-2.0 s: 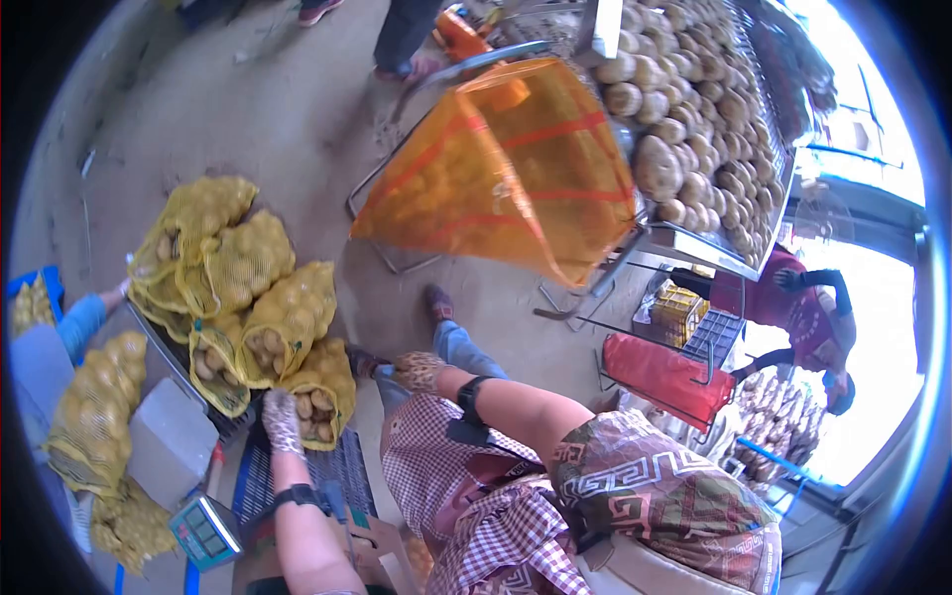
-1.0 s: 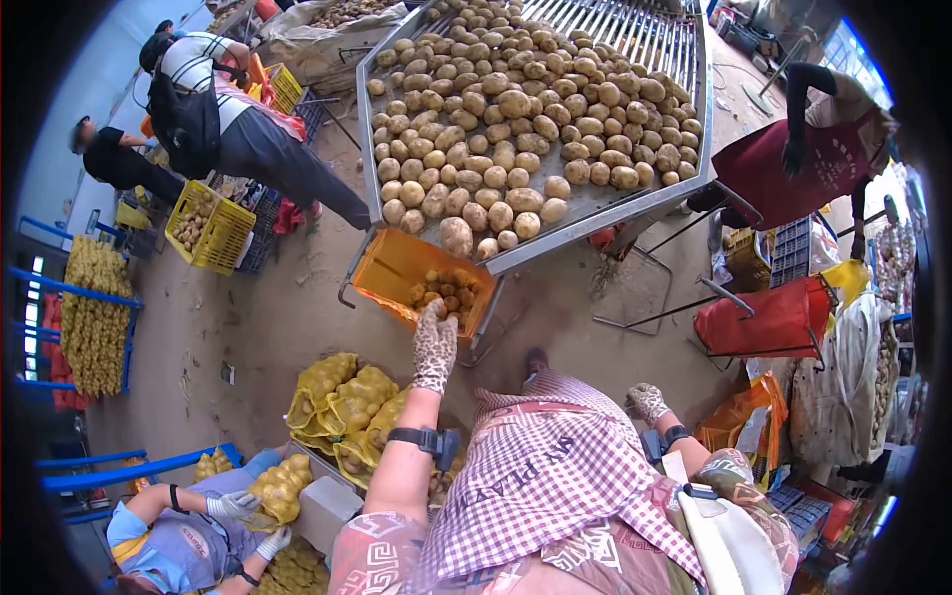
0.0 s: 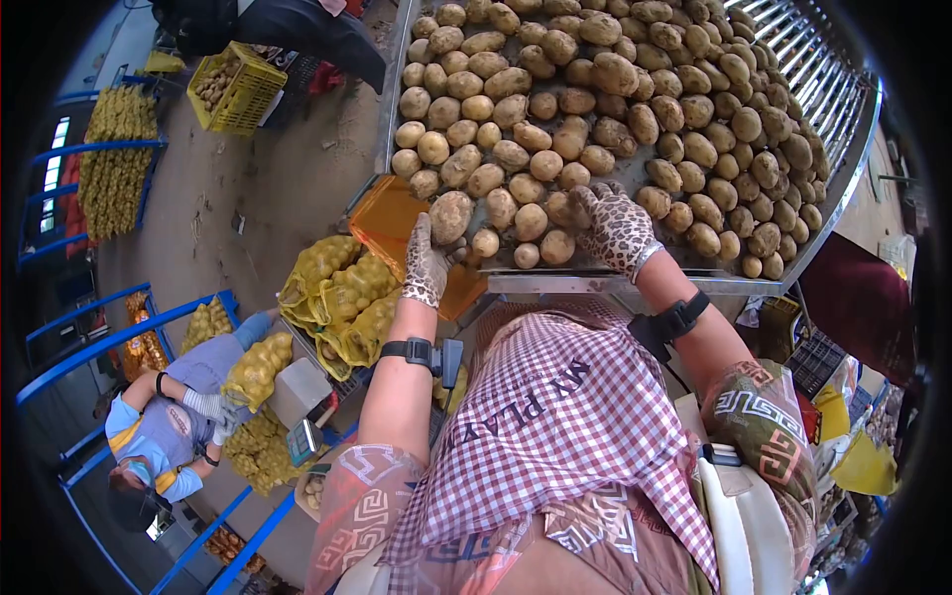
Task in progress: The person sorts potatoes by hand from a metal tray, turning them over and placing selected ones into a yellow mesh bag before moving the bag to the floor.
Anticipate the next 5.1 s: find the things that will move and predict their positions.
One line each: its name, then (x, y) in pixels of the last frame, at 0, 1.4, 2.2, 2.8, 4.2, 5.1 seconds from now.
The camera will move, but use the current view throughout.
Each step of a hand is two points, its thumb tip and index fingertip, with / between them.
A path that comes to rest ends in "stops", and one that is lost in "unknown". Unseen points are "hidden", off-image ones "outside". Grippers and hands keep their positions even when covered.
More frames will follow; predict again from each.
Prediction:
left hand: (422, 217)/(440, 217) (444, 241)/(455, 229) (410, 251)/(416, 250) (445, 172)/(438, 144) (477, 225)/(463, 207) (440, 196)/(424, 183)
right hand: (583, 229)/(579, 191) (564, 270)/(552, 187) (557, 161)/(551, 127) (522, 208)/(520, 172) (555, 221)/(550, 213) (516, 219)/(506, 203)

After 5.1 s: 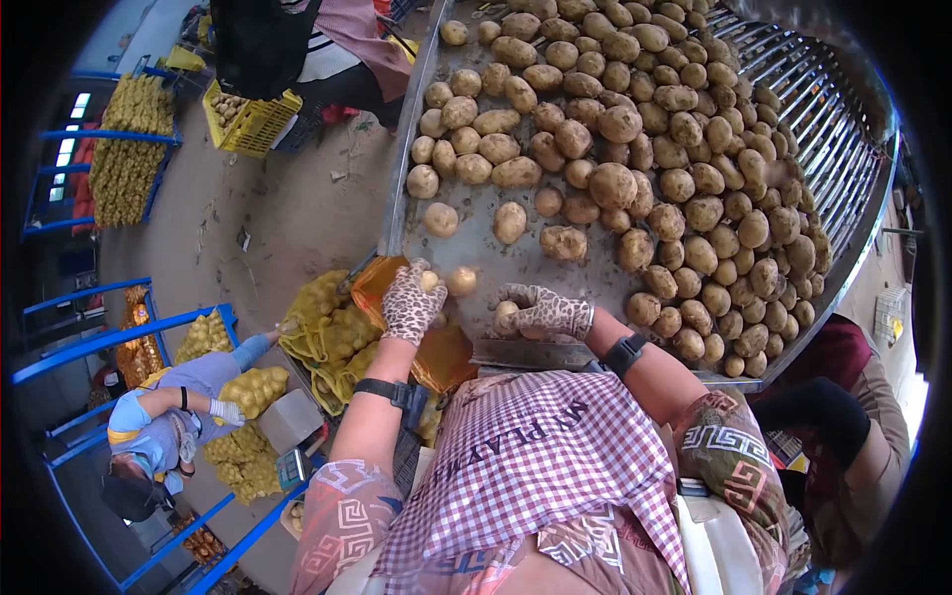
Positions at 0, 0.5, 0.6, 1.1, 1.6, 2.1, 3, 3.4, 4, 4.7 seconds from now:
handful of small potatoes: hidden hidden hidden hidden hidden (595, 292) (606, 274) (536, 278) (544, 276) (548, 339)
left hand: (440, 281)/(425, 265) (450, 197)/(437, 156) (443, 215)/(438, 181) (471, 211)/(472, 174) (421, 235)/(422, 200) (432, 237)/(436, 212) (467, 228)/(462, 203) (431, 258)/(427, 234) (529, 360)/(538, 337) (461, 251)/(462, 221)
right hand: (509, 320)/(502, 297) (546, 281)/(556, 234) (531, 291)/(534, 241) (506, 240)/(530, 194) (492, 261)/(487, 222) (600, 271)/(571, 266) (595, 296)/(605, 258) (544, 294)/(542, 258) (548, 294)/(553, 256) (552, 341)/(536, 307)

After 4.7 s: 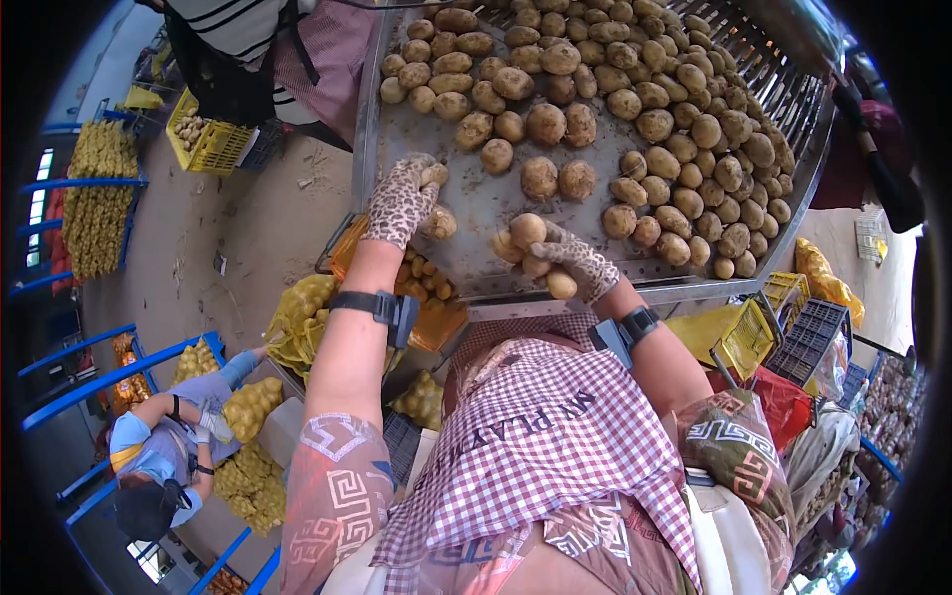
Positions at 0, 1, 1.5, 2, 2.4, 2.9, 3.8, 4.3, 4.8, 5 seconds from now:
handful of small potatoes: (531, 251) (655, 403) (697, 496) (719, 497) (724, 477) (786, 440) hidden hidden hidden hidden
pair of small potatoes: (434, 196) (543, 355) (693, 479) (701, 454) (726, 459) hidden hidden hidden hidden hidden
left hand: (432, 189)/(429, 163) (556, 331)/(571, 324) (712, 481)/(707, 464) (714, 460)/(710, 452) (737, 465)/(726, 466) (792, 439)/(793, 430) (620, 294)/(605, 268) (619, 307)/(612, 266) (601, 278)/(583, 238) (594, 266)/(584, 237)
right hand: (534, 246)/(513, 227) (684, 403)/(660, 373) (694, 500)/(699, 479) (733, 494)/(722, 489) (740, 471)/(728, 462) (787, 449)/(782, 441) (714, 363)/(720, 341) (658, 274)/(679, 220) (676, 214)/(668, 193) (686, 208)/(678, 189)

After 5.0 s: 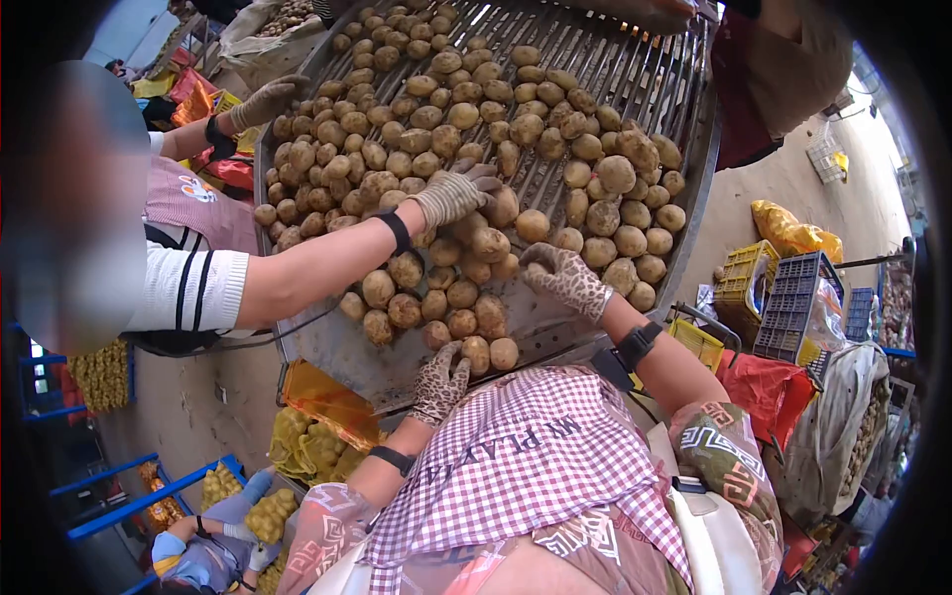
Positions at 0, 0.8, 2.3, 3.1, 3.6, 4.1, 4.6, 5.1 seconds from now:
large round potato: hidden (574, 234) (577, 256) (510, 296) (510, 296) hidden hidden hidden
pair of potatoes: hidden (590, 266) (636, 315) hidden hidden hidden hidden hidden
pair of yellowish potatoes: hidden hidden hidden hidden hidden (576, 299) (579, 333) (699, 346)
blemished potato: hidden hidden hidden hidden hidden hidden (482, 288) (545, 308)
left hand: (468, 361)/(456, 337) (447, 310)/(441, 288) (561, 229)/(584, 242) (493, 343)/(505, 324) (493, 315)/(494, 287) (504, 299)/(498, 267) (481, 277)/(490, 268) (474, 361)/(480, 337)
right hand: (541, 275)/(531, 257) (584, 243)/(557, 226) (672, 299)/(623, 279) (707, 350)/(702, 354) (667, 294)/(663, 283) (601, 273)/(571, 283) (566, 332)/(541, 295) (715, 330)/(698, 315)

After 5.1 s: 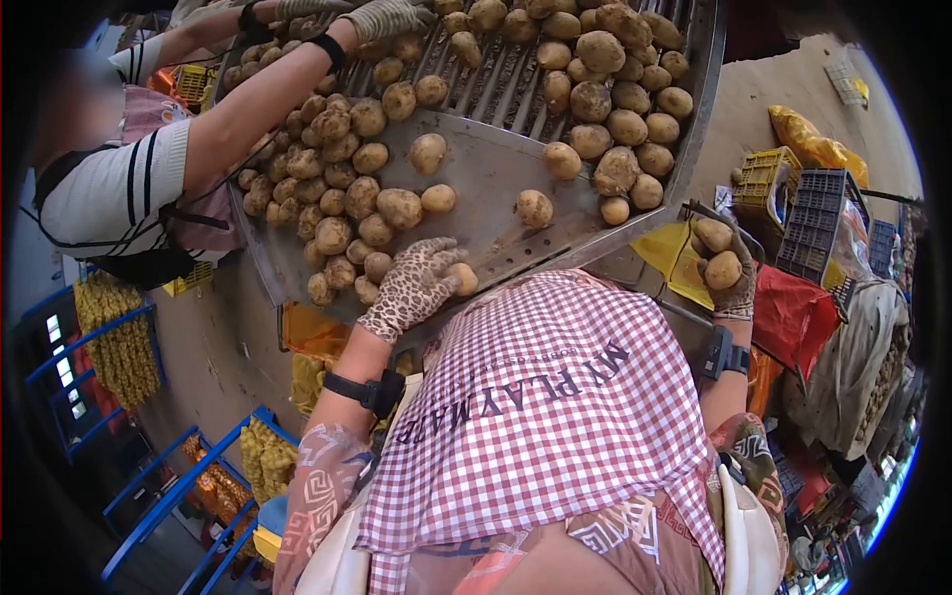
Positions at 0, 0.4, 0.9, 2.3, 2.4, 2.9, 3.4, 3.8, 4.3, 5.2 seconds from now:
handful of muddy potatoes: hidden hidden hidden (578, 179) (587, 182) (611, 200) (625, 218) (613, 243) (711, 280) hidden
left hand: (453, 277)/(458, 249) (440, 280)/(435, 255) (462, 218)/(460, 180) (566, 162)/(571, 131) (578, 147)/(585, 136) (586, 165)/(593, 152) (633, 199)/(636, 172) (621, 209)/(629, 194) (506, 254)/(517, 232) (416, 213)/(409, 190)
right hand: (736, 237)/(716, 218) (720, 231)/(722, 224) (591, 201)/(585, 154) (581, 169)/(566, 157) (605, 157)/(574, 161) (651, 173)/(602, 174) (665, 195)/(616, 181) (660, 217)/(609, 192) (741, 268)/(722, 257) (481, 198)/(468, 170)

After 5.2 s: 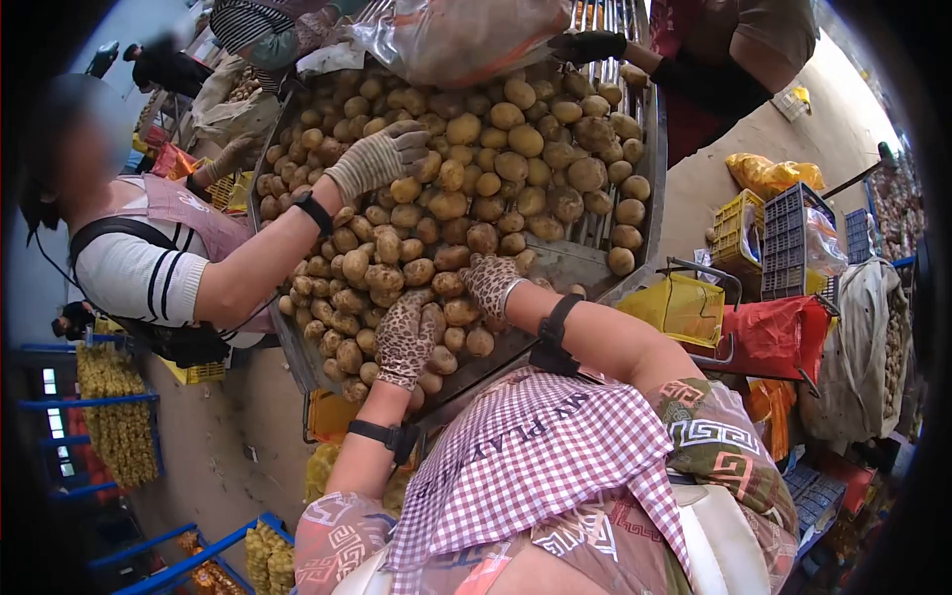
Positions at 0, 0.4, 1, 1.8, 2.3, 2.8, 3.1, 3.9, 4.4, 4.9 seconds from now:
left hand: (433, 314)/(425, 293) (511, 244)/(515, 219) (489, 351)/(484, 340) (607, 326)/(620, 284) (514, 348)/(504, 314) (405, 389)/(388, 370) (390, 406)/(373, 398) (386, 295)/(368, 273) (365, 362)/(354, 353) (383, 327)/(365, 304)
right hand: (488, 298)/(473, 274) (506, 311)/(496, 289) (610, 202)/(620, 176) (674, 291)/(647, 278) (709, 300)/(706, 300) (506, 353)/(496, 309) (457, 367)/(459, 323) (440, 327)/(423, 287) (437, 302)/(422, 283) (443, 296)/(431, 256)

